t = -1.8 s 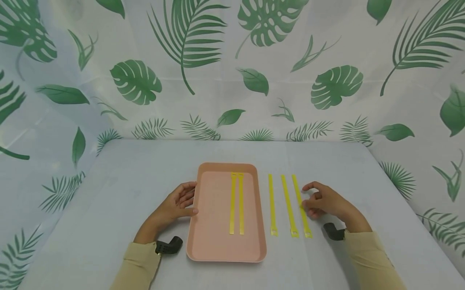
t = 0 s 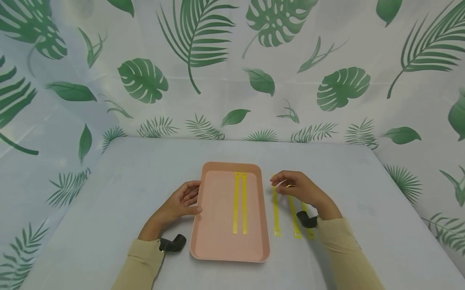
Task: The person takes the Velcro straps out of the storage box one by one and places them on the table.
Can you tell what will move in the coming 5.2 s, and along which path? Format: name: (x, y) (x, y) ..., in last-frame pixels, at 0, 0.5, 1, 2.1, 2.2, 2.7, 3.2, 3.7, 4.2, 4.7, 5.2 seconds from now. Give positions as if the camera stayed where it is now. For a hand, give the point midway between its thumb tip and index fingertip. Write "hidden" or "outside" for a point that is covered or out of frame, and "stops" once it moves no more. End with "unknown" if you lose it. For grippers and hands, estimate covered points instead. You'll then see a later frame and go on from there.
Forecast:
yellow Velcro strap: (236, 202) (236, 202) (236, 202) (236, 202) (236, 202) (236, 202) (236, 202) (237, 202) (237, 200) (239, 195) (239, 180)
right hand: (282, 187) (271, 183) (261, 182) (243, 187) (243, 188) (241, 194) (243, 195) (245, 194) (245, 189) (249, 184) (250, 182)

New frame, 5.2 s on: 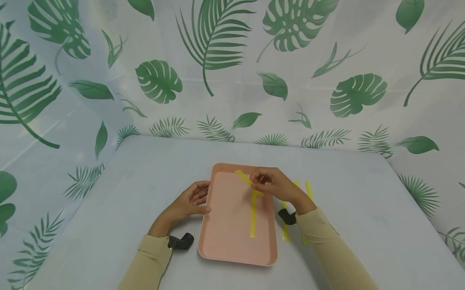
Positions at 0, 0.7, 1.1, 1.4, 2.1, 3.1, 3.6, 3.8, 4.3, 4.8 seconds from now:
yellow Velcro strap: (249, 183) (258, 187) (263, 183) (267, 188) (279, 193) (297, 197) (303, 199) (305, 200) (312, 203) (318, 206)
right hand: (260, 185) (267, 187) (271, 187) (275, 186) (286, 190) (304, 194) (310, 195) (312, 195) (319, 199) (324, 202)

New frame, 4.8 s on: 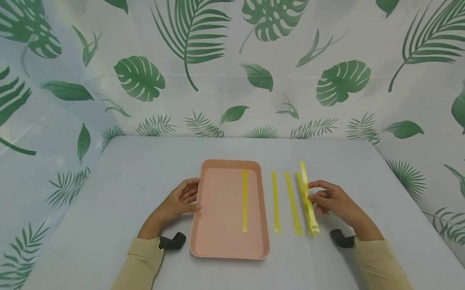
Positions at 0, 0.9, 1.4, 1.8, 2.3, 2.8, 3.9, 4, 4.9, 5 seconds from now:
yellow Velcro strap: (308, 197) (316, 202) stops
right hand: (314, 193) (321, 198) (322, 201) (324, 201) (322, 199) (315, 193) (295, 185) (293, 185) (277, 182) (276, 182)

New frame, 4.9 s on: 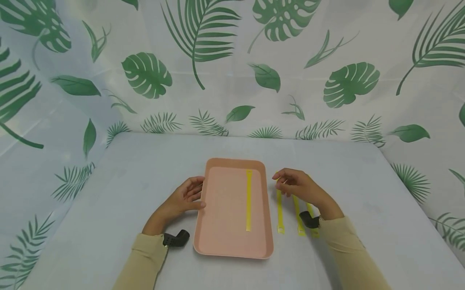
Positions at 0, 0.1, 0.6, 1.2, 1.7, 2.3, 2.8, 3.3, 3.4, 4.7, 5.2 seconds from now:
yellow Velcro strap: (249, 200) (249, 200) (249, 200) (249, 200) (249, 200) (249, 200) (248, 201) (246, 200) (245, 199) (247, 182) (259, 179)
right hand: (282, 183) (281, 183) (273, 180) (261, 182) (255, 186) (255, 189) (257, 189) (257, 190) (255, 191) (257, 187) (267, 182)

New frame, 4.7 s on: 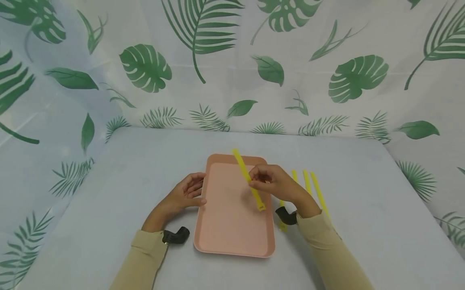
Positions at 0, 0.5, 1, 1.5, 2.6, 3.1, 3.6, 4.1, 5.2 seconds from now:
yellow Velcro strap: (249, 180) (261, 176) (276, 178) (286, 181) (308, 186) (319, 189) (328, 193) (333, 196) (337, 203)
right hand: (259, 184) (269, 180) (282, 177) (292, 179) (314, 184) (326, 187) (335, 189) (339, 192) (342, 199)

